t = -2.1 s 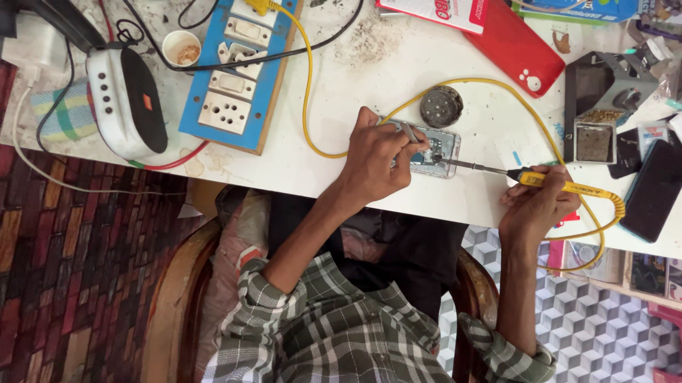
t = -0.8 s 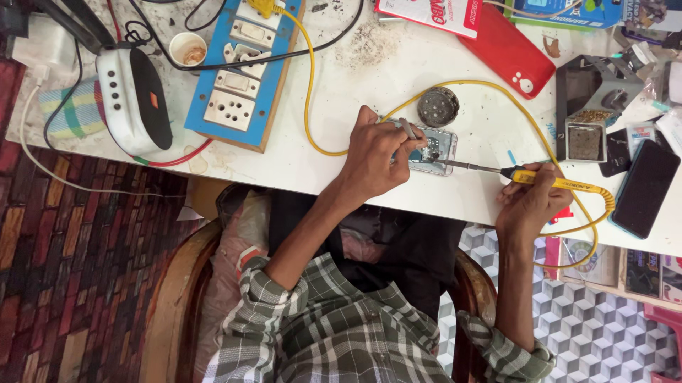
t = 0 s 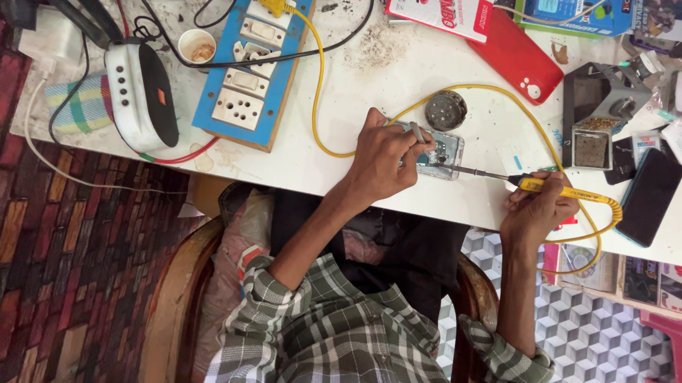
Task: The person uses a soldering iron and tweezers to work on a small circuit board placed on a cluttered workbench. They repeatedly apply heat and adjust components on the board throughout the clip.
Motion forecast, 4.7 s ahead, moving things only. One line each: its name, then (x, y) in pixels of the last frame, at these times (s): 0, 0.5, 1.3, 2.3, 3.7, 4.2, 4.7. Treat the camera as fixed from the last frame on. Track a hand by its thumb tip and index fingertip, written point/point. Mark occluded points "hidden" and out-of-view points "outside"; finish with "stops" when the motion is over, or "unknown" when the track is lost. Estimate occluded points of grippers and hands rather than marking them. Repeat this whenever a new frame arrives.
left hand: (409, 147)/(426, 150) (407, 149)/(426, 150) (407, 147)/(426, 148) (410, 145)/(425, 148) (422, 143)/(428, 152) (426, 137)/(428, 151) (423, 136)/(425, 149)
right hand: (562, 172)/(539, 180) (563, 171)/(540, 179) (564, 174)/(545, 181) (562, 171)/(537, 179) (554, 173)/(539, 178) (545, 173)/(525, 185) (551, 182)/(541, 189)

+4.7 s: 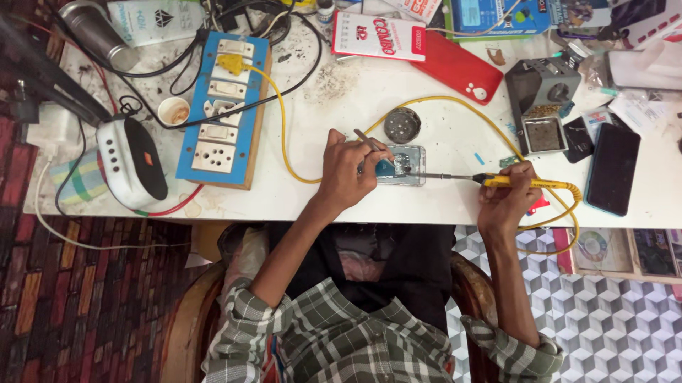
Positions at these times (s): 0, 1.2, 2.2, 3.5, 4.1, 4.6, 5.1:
yellow soldering iron: (490, 180) (530, 197) (491, 181) (512, 175) (491, 174) (486, 174) (483, 175)
right hand: (519, 170)/(512, 179) (570, 193)/(542, 205) (519, 172)/(515, 175) (555, 170)/(526, 173) (517, 161)/(502, 173) (512, 161)/(496, 172) (510, 161)/(496, 173)

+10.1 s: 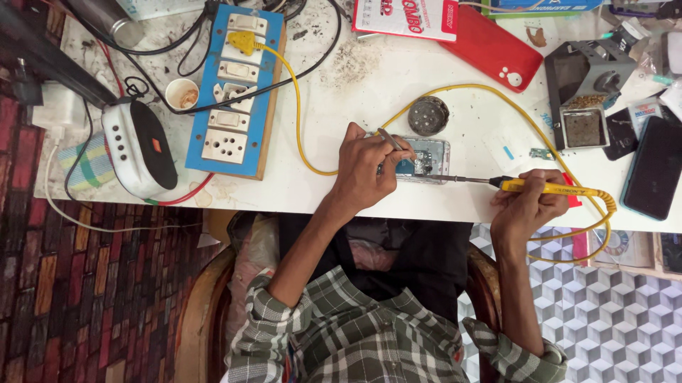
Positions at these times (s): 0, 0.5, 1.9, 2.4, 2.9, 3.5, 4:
right hand: (542, 170)/(527, 180) (547, 178)/(530, 186) (552, 171)/(544, 177) (552, 173)/(538, 180) stops

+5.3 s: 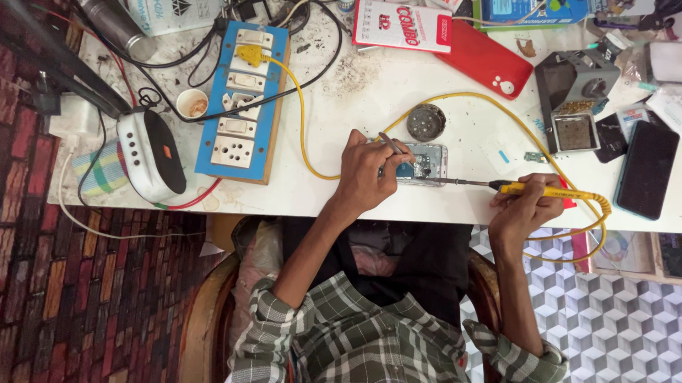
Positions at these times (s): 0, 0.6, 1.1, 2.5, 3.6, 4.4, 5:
yellow soldering iron: (507, 187) (517, 184) (506, 185) (542, 171) (507, 196) (515, 194) (510, 191)
right hand: (541, 176)/(525, 182) (552, 172)/(539, 183) (539, 176)/(526, 182) (578, 169)/(556, 183) (535, 191)/(534, 194) (544, 192)/(538, 198) (536, 184)/(533, 193)

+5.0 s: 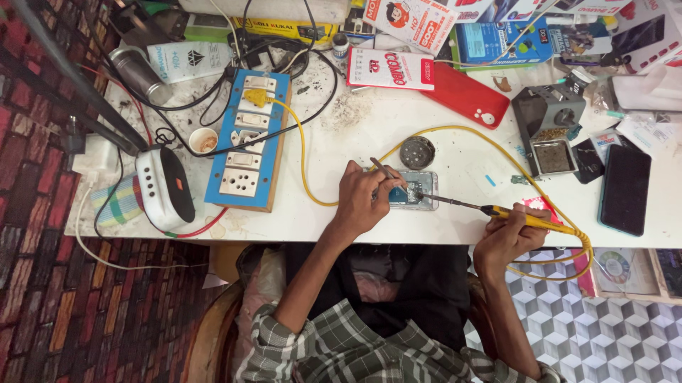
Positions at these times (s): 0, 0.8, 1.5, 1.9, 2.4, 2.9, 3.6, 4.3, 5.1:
right hand: (521, 204)/(518, 212) (522, 202)/(517, 210) (520, 201)/(515, 207) (521, 200)/(516, 205) (521, 195)/(516, 200) (524, 197)/(515, 205) (518, 206)/(515, 215) (521, 189)/(519, 200) (526, 201)/(526, 211)

